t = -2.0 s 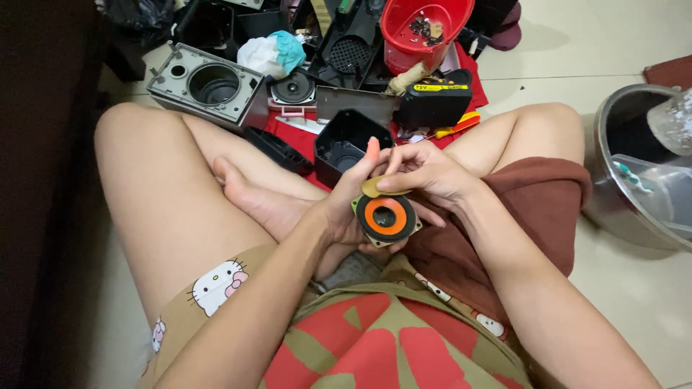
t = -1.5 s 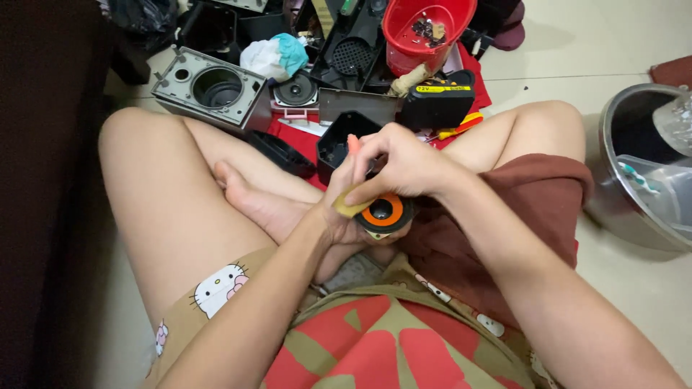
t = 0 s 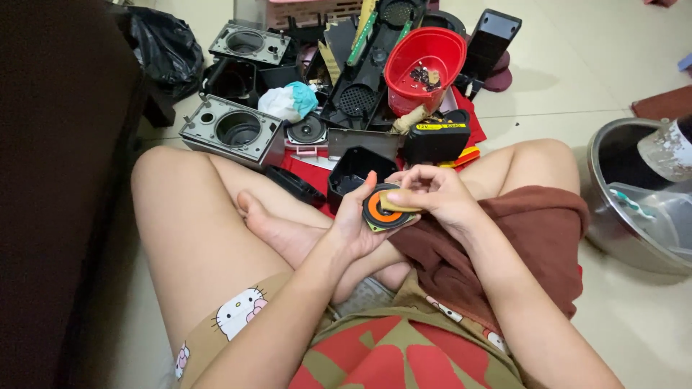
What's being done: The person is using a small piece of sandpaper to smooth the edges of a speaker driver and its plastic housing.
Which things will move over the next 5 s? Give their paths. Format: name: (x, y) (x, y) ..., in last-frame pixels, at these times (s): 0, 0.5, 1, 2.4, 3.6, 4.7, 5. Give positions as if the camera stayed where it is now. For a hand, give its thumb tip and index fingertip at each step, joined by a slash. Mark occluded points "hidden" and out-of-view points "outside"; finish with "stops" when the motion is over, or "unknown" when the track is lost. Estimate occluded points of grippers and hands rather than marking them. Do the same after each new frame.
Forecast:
small speaker driver with orange cone: (386, 209) (362, 191) (367, 194) (370, 190) (365, 203) (383, 206) (371, 208)
small tan piece of sandpaper: (396, 202) (406, 170) (389, 187) (405, 181) (388, 202) (392, 185) (369, 224)
left hand: (370, 162)/(404, 178) (350, 164)/(374, 162) (342, 167)/(377, 169) (357, 159)/(376, 175) (346, 165)/(384, 187) (358, 157)/(403, 188) (340, 162)/(385, 182)
right hand: (388, 199)/(401, 192) (415, 167)/(417, 166) (389, 187)/(397, 172) (400, 178)/(405, 173) (386, 201)/(398, 196) (389, 187)/(402, 182) (374, 212)/(381, 211)

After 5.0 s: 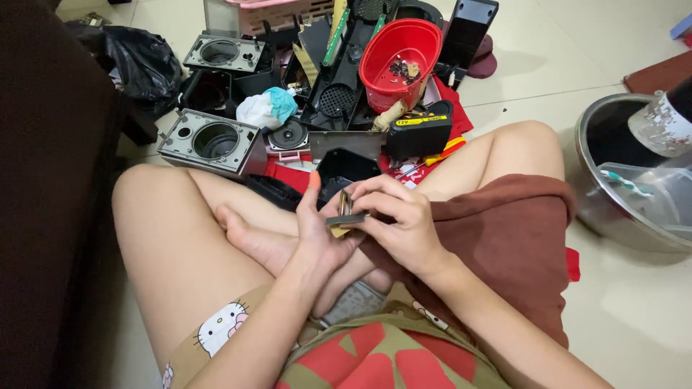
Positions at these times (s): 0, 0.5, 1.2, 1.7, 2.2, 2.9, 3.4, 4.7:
small speaker driver with orange cone: (346, 213) (349, 218) (373, 215) (376, 211) (365, 201) (368, 203) (364, 204) (356, 204)
small tan piece of sandpaper: (342, 229) (358, 186) (384, 179) (385, 181) (383, 191) (389, 183) (361, 203) (385, 189)
left hand: (314, 169)/(361, 185) (340, 170)/(353, 186) (371, 180)/(371, 180) (374, 177)/(363, 180) (357, 159)/(380, 172) (355, 168)/(372, 184) (339, 164)/(374, 181) (331, 168)/(382, 194)
right hand: (346, 217)/(352, 215) (353, 192)/(362, 194) (381, 186)/(378, 188) (383, 181)/(386, 187) (376, 185)/(389, 190) (383, 183)/(395, 187) (360, 203)/(370, 199) (381, 196)/(385, 196)

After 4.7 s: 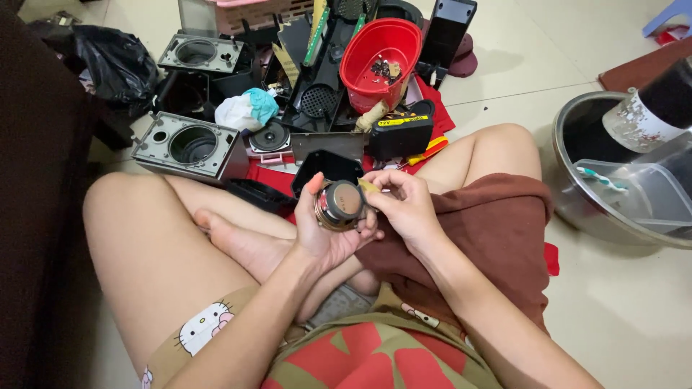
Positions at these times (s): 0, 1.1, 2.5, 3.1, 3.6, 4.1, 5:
small speaker driver with orange cone: (341, 205) (326, 189) (354, 193) (351, 200) (362, 211) (361, 212) (359, 201)
small tan piece of sandpaper: (369, 189) (340, 195) (364, 167) (355, 174) (369, 186) (383, 198) hidden
left hand: (314, 168)/(367, 194) (294, 160)/(342, 172) (365, 171)/(359, 184) (384, 215)/(358, 171) (383, 233)/(372, 163) (384, 234)/(373, 180) (378, 222)/(355, 161)
right hand: (365, 197)/(369, 196) (340, 196)/(351, 196) (364, 184)/(369, 183) (360, 180)/(364, 191) (363, 187)/(368, 189) (367, 187)/(369, 187) (364, 180)/(361, 179)

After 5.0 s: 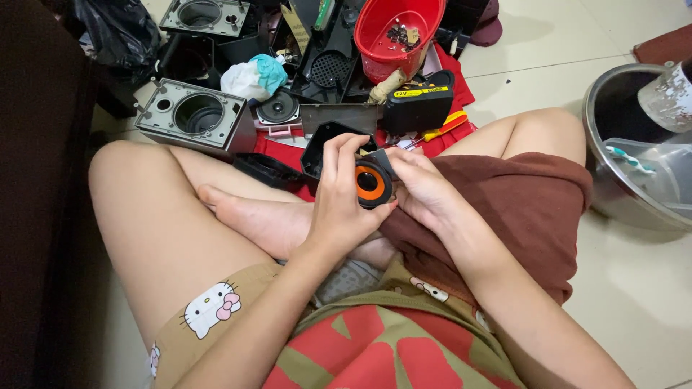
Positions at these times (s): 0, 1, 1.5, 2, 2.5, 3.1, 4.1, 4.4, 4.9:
small speaker driver with orange cone: (372, 180) (387, 176) (391, 171) (381, 174) (372, 171) (372, 169) (345, 179) (366, 178) (345, 179)
small tan piece of sandpaper: hidden hidden hidden hidden (368, 144) (384, 161) (382, 140) (381, 133) (346, 186)
left hand: (393, 203)/(369, 136) (393, 207)/(376, 153) (403, 209)/(383, 147) (398, 193)/(375, 155) (393, 189)/(364, 167) (371, 194)/(374, 141) (333, 128)/(369, 159) (350, 135)/(381, 169) (313, 141)/(364, 157)
right hand: (378, 158)/(374, 156) (391, 148)/(392, 141) (395, 145)/(399, 135) (384, 151)/(389, 143) (372, 147)/(375, 141) (380, 138)/(372, 131) (345, 152)/(343, 147) (384, 135)/(383, 132) (333, 179)/(342, 170)

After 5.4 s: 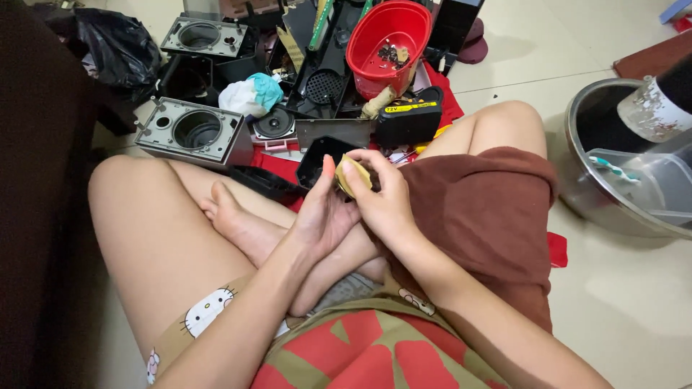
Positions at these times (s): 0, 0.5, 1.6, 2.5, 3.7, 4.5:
small speaker driver with orange cone: (350, 179) (371, 183) (357, 181) (367, 178) (361, 182) (367, 175)
small tan piece of sandpaper: (353, 175) (377, 150) (370, 168) (359, 170) (370, 167) (377, 167)
left hand: (329, 156)/(362, 164) (368, 176)/(377, 180) (380, 198)/(358, 156) (349, 167)/(381, 199) (347, 159)/(362, 172) (369, 178)/(375, 184)
right hand: (343, 170)/(344, 158) (377, 151)/(370, 151) (358, 162)/(354, 161) (354, 158)/(357, 164) (357, 159)/(355, 156) (362, 160)/(357, 157)

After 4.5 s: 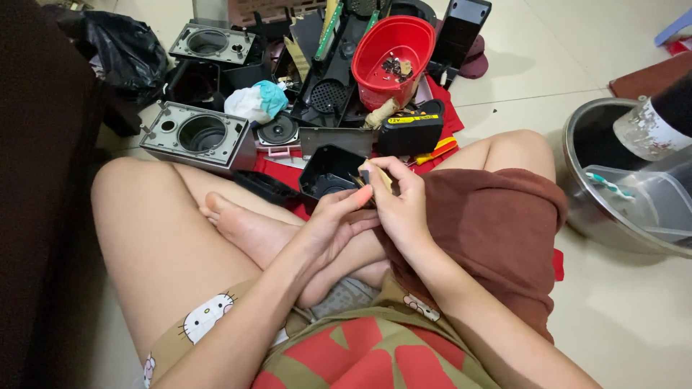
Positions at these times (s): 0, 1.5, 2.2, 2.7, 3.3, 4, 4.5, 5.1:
small speaker driver with orange cone: (369, 183) (353, 192) (366, 205) (363, 200) (330, 199) (323, 193) stops
small tan piece of sandpaper: (378, 175) (366, 188) hidden hidden (354, 195) (353, 200) stops
left hand: (371, 186)/(375, 191) (352, 222)/(358, 162) (359, 229)/(380, 174) (364, 226)/(370, 169) (336, 220)/(321, 173) (334, 213)/(311, 168) (330, 211)/(304, 167) (332, 215)/(310, 168)
right hand: (364, 168)/(360, 165) (363, 166)/(354, 188) (376, 178)/(371, 196) (368, 168)/(366, 195) (348, 191)/(348, 189) (343, 196)/(348, 196) stops

